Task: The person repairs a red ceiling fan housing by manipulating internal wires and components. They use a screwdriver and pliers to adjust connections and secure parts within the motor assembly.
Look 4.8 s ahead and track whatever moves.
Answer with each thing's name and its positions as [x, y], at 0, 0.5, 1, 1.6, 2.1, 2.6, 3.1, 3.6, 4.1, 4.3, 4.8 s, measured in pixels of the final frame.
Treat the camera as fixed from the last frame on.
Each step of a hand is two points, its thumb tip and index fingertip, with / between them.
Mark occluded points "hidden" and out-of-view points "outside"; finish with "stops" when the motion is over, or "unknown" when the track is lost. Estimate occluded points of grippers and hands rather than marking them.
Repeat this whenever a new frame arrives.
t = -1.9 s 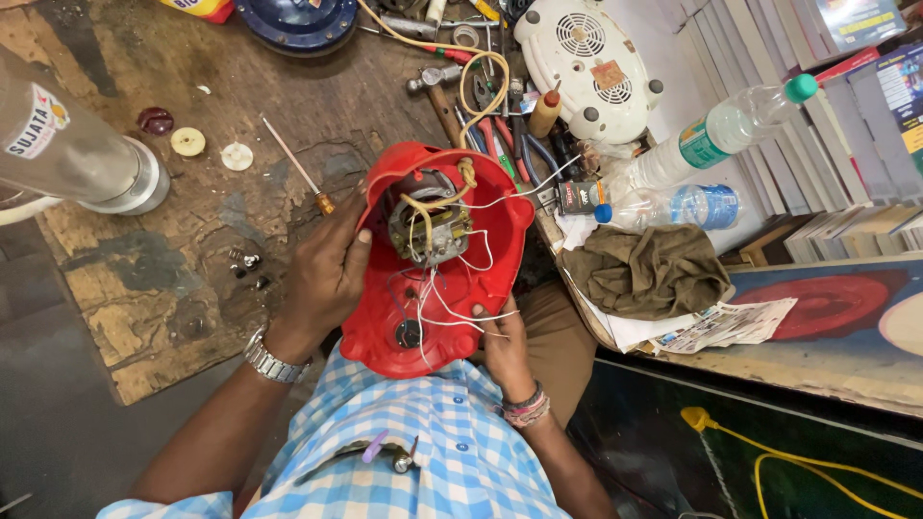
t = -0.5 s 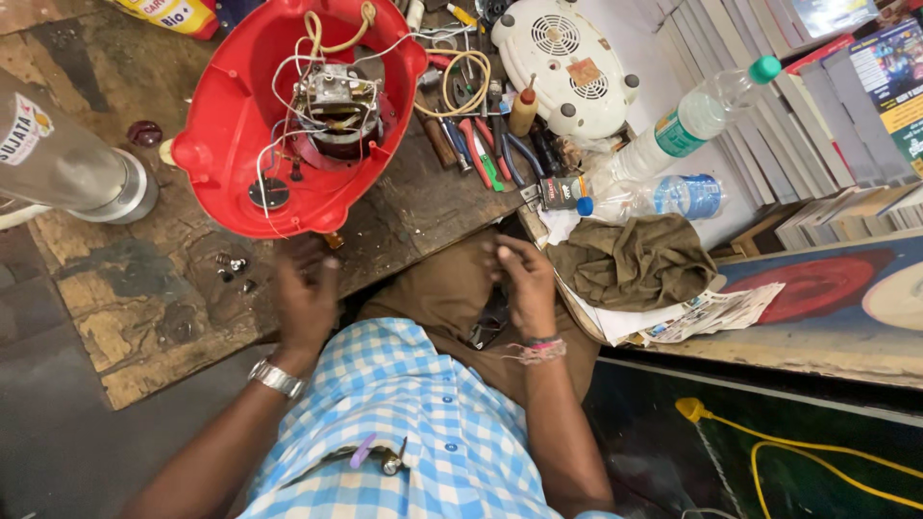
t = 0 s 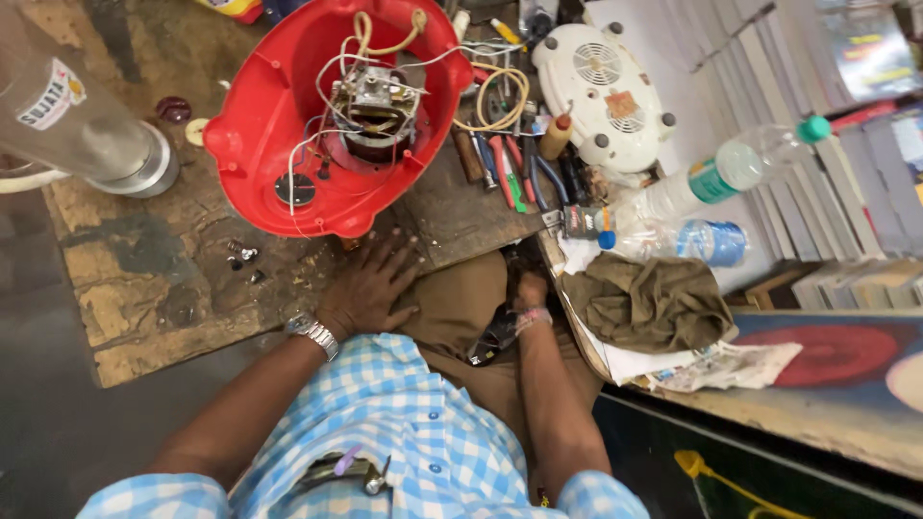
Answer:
right hand: [521, 251]/[513, 244] [487, 199]/[475, 202] [480, 191]/[469, 194] [477, 196]/[468, 198] [481, 198]/[474, 199] [506, 243]/[505, 239] [510, 220]/[502, 210] [509, 228]/[510, 216] [501, 234]/[507, 232] [515, 232]/[516, 226] [488, 227]/[498, 210]

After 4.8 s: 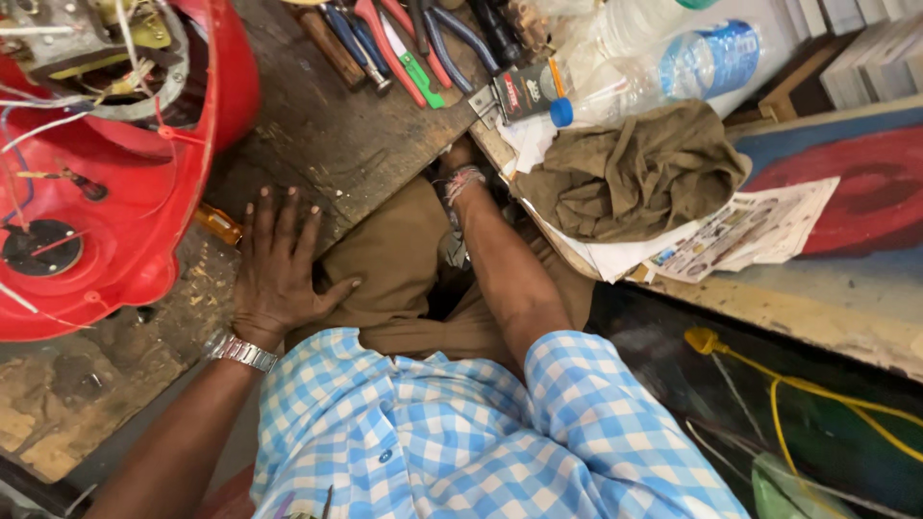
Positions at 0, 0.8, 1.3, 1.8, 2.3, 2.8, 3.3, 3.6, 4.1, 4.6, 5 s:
right hand: [416, 117]/[421, 87] [430, 138]/[440, 114] [392, 147]/[393, 126] [441, 137]/[450, 139] [389, 153]/[391, 131] [467, 133]/[476, 126] [435, 148]/[448, 140] [447, 139]/[463, 136] [469, 121]/[471, 127] [438, 132]/[453, 114] [444, 166]/[455, 161]

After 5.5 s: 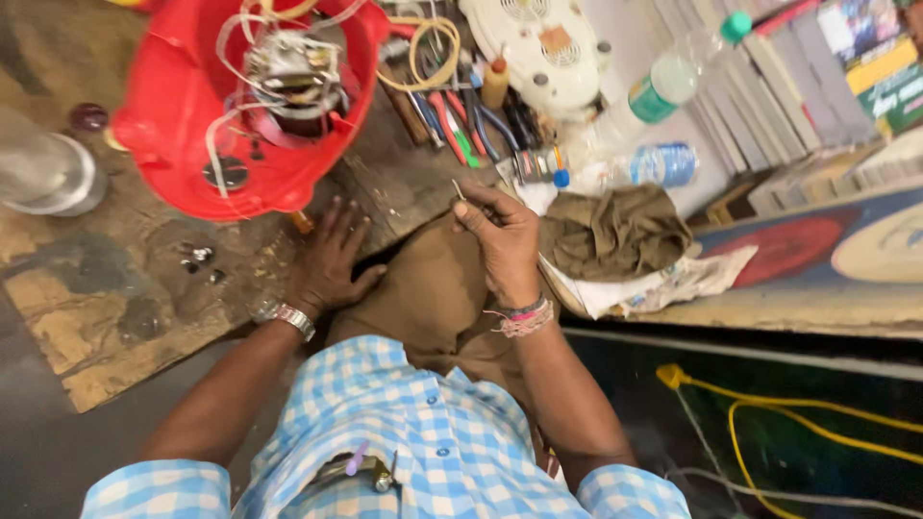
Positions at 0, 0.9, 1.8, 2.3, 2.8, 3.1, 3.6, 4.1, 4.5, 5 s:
red plastic motor housing: [252, 98] [252, 98] [252, 98] [252, 98] [252, 98] [252, 98] [252, 98] [275, 87] [310, 98] [323, 102]
blue-handled long-nose pliers: [486, 120] [486, 120] [486, 120] [468, 109] [477, 62] [394, 90] [375, 74] [383, 67] [381, 121] [368, 135]
small metal screw: [459, 190] [347, 173] [293, 117] [291, 116] [269, 85] [271, 53] [281, 67] [320, 92] [346, 140] hidden
left hand: [392, 265]/[371, 207] [326, 198]/[335, 154] [285, 133]/[281, 107] [285, 126]/[278, 110] [262, 103]/[263, 82] [253, 58]/[256, 35] [280, 82]/[284, 58] [194, 67]/[174, 40] [220, 88]/[216, 63] [237, 100]/[227, 48]
right hand: [460, 209]/[464, 187] [358, 195]/[351, 166] [472, 142]/[492, 128] [464, 152]/[491, 105] [512, 131]/[516, 108] [483, 158]/[449, 139] [456, 137]/[440, 122] [473, 115]/[452, 97] [450, 143]/[463, 141] [424, 151]/[434, 142]

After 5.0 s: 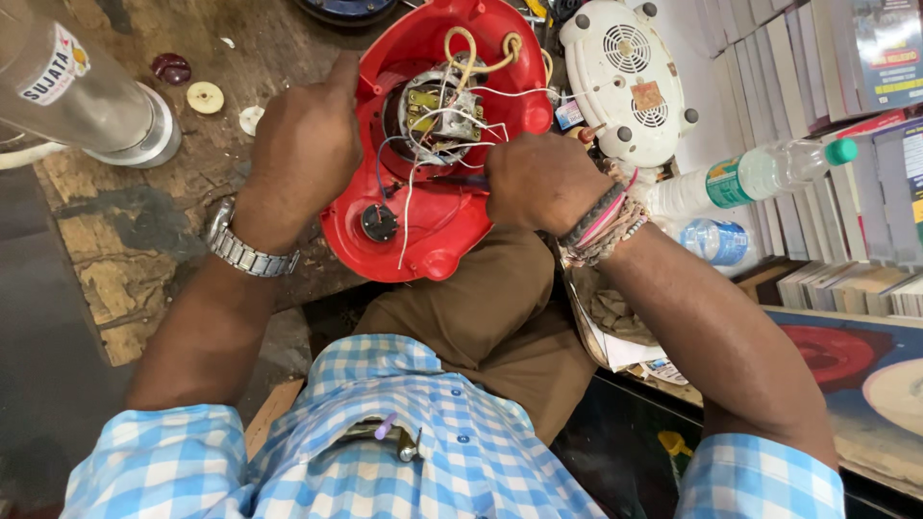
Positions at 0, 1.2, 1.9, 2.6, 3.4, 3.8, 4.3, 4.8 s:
red plastic motor housing: [436, 141] [383, 109] [401, 158] stops
blue-handled long-nose pliers: [470, 182] [594, 212] [554, 154] stops
left hand: [344, 109]/[347, 56] [270, 74]/[261, 45] [376, 280]/[375, 270] [343, 255]/[342, 247] [346, 268]/[349, 251] stops
right hand: [507, 195]/[517, 186] [566, 216]/[583, 226] [567, 272]/[566, 259] [512, 237]/[517, 229] [529, 219]/[534, 216] [516, 226]/[521, 227] [502, 235]/[508, 232] [505, 221]/[508, 223]

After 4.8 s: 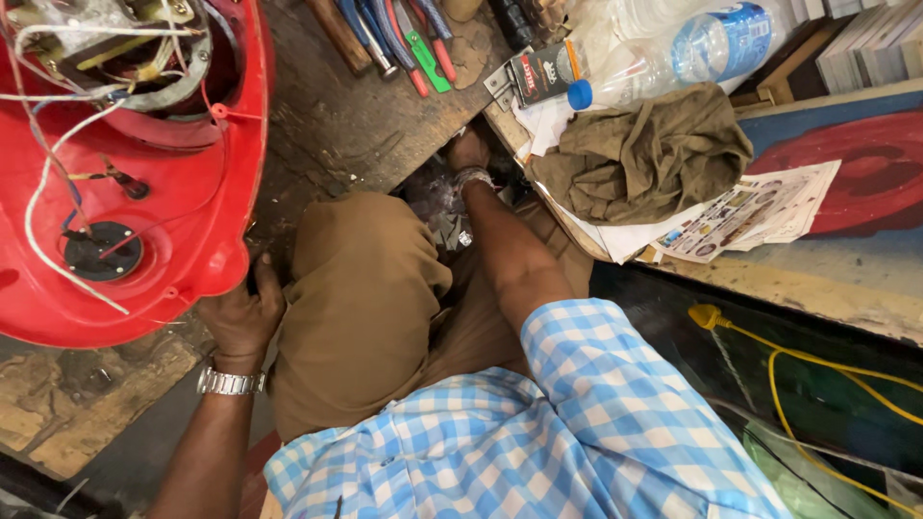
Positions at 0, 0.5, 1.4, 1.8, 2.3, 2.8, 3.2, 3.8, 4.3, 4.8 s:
blue-handled long-nose pliers: [407, 20] [407, 20] [407, 20] [407, 20] [407, 20] [407, 20] [407, 20] [407, 20] [407, 20] outside
small metal screw: hidden hidden hidden hidden hidden hidden hidden hidden [385, 228] [263, 138]
left hand: [260, 257]/[250, 244] [262, 257]/[249, 245] [261, 257]/[256, 247] [264, 257]/[259, 246] [266, 255]/[259, 242] [270, 254]/[257, 241] [276, 252]/[263, 242] [277, 236]/[266, 233] [370, 264]/[368, 219] [164, 254]/[151, 230]
right hand: [442, 109]/[448, 108] [447, 124]/[457, 118] [447, 125]/[452, 122] [448, 104]/[458, 92] [424, 119]/[418, 93] [434, 119]/[445, 113] [471, 99]/[458, 121] [434, 149]/[438, 149] [386, 223]/[402, 205] [409, 4]/outside

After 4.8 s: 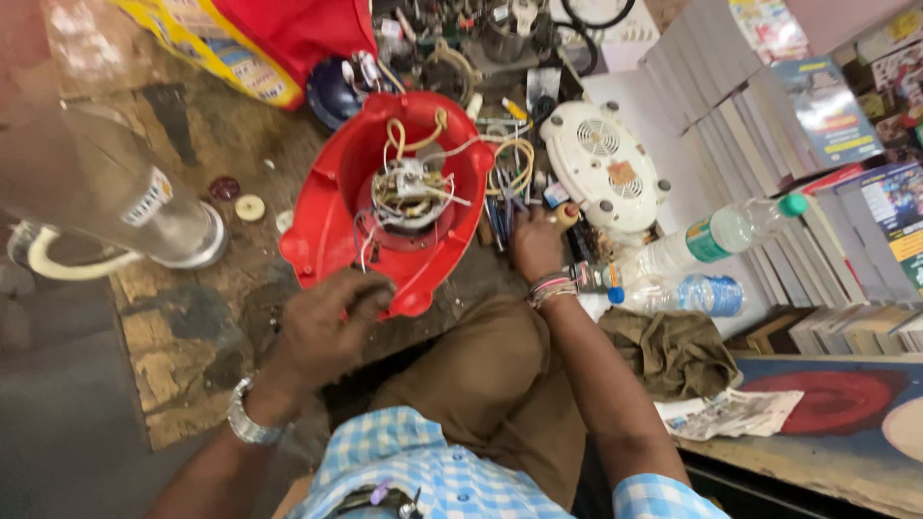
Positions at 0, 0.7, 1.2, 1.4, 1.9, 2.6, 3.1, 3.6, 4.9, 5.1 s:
red plastic motor housing: [387, 205] [387, 205] [387, 205] [387, 205] [389, 207] [442, 246] [447, 250] [434, 233] [439, 240] [439, 240]
blue-handled long-nose pliers: [512, 202] [603, 197] [497, 216] [494, 215] [498, 164] [446, 181] [446, 174] [462, 172] hidden hidden
orange-handled screwdriver: hidden hidden hidden hidden hidden [325, 211] [325, 211] hidden [340, 291] [313, 290]
small metal screw: [438, 265] [377, 137] [405, 144] [406, 145] [412, 135] hidden hidden hidden hidden hidden
left hand: [382, 300]/[382, 286] [366, 140]/[374, 135] [393, 143]/[402, 142] [399, 143]/[408, 142] [358, 136]/[346, 132] [401, 185]/[403, 171] [400, 187]/[401, 173] [382, 175]/[376, 165] [323, 295]/[336, 266] [324, 297]/[311, 256]
right hand: [519, 228]/[522, 216] [593, 217]/[589, 219] [517, 257]/[509, 249] [521, 253]/[514, 249] [524, 190]/[538, 194] [473, 194]/[489, 186] [460, 179]/[479, 176] [497, 185]/[518, 190] [606, 207]/[629, 172] [463, 302]/[476, 207]

